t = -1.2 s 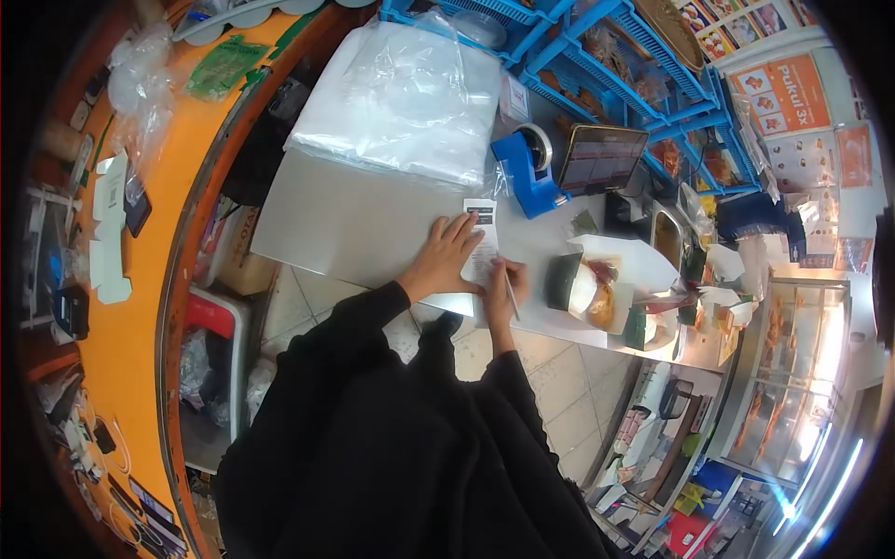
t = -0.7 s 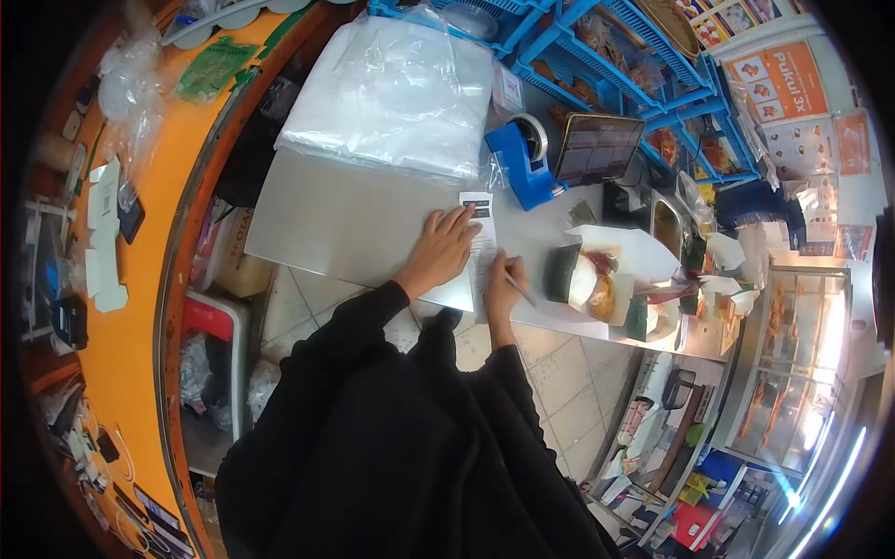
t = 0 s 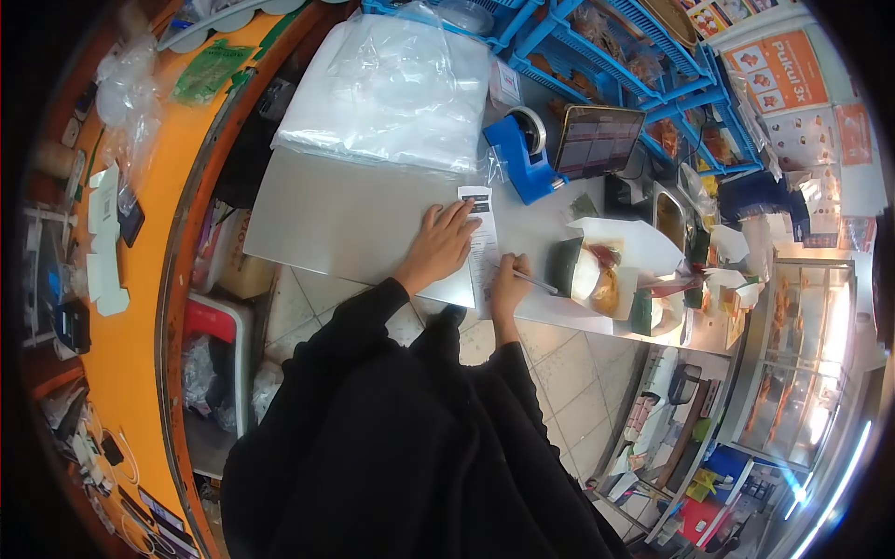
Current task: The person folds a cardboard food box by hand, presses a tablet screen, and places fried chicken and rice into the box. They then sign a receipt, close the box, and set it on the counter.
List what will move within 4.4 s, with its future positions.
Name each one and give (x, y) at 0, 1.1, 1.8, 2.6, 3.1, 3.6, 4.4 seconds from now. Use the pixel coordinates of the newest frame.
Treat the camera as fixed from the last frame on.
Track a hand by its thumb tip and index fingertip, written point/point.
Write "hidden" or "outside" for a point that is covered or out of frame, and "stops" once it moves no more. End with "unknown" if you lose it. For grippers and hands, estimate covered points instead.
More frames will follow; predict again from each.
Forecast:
red cardboard meal box: (601, 277) (501, 264) (502, 246) (492, 265) (485, 270) (486, 265) (487, 247)
slim pen: (533, 282) hidden hidden (404, 219) stops
right hand: (509, 252)/(507, 272) (577, 263)/(592, 260) (567, 204)/(566, 196) (535, 274)/(545, 246) (505, 322)/(515, 290) (575, 173)/(574, 171) (559, 236)/(545, 252)

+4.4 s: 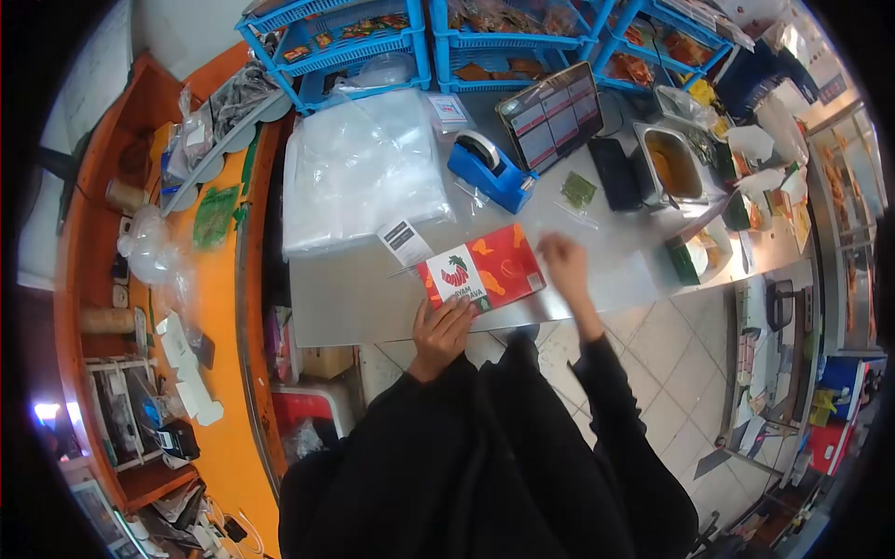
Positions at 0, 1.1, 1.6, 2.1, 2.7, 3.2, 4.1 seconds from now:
red cardboard meal box: (699, 252) (679, 261) (678, 260) (678, 255) (682, 260) stops
left hand: (469, 317)/(471, 307) (659, 262)/(650, 223) (667, 228)/(660, 225) (666, 214)/(655, 218) (678, 217)/(684, 207) (665, 265)/(665, 248) (658, 297)/(666, 283)
right hand: (540, 235)/(538, 254) (666, 273)/(673, 264) (710, 201)/(723, 186) (706, 209)/(698, 206) (713, 210)/(707, 197) (703, 246)/(699, 229) (660, 282)/(659, 272)

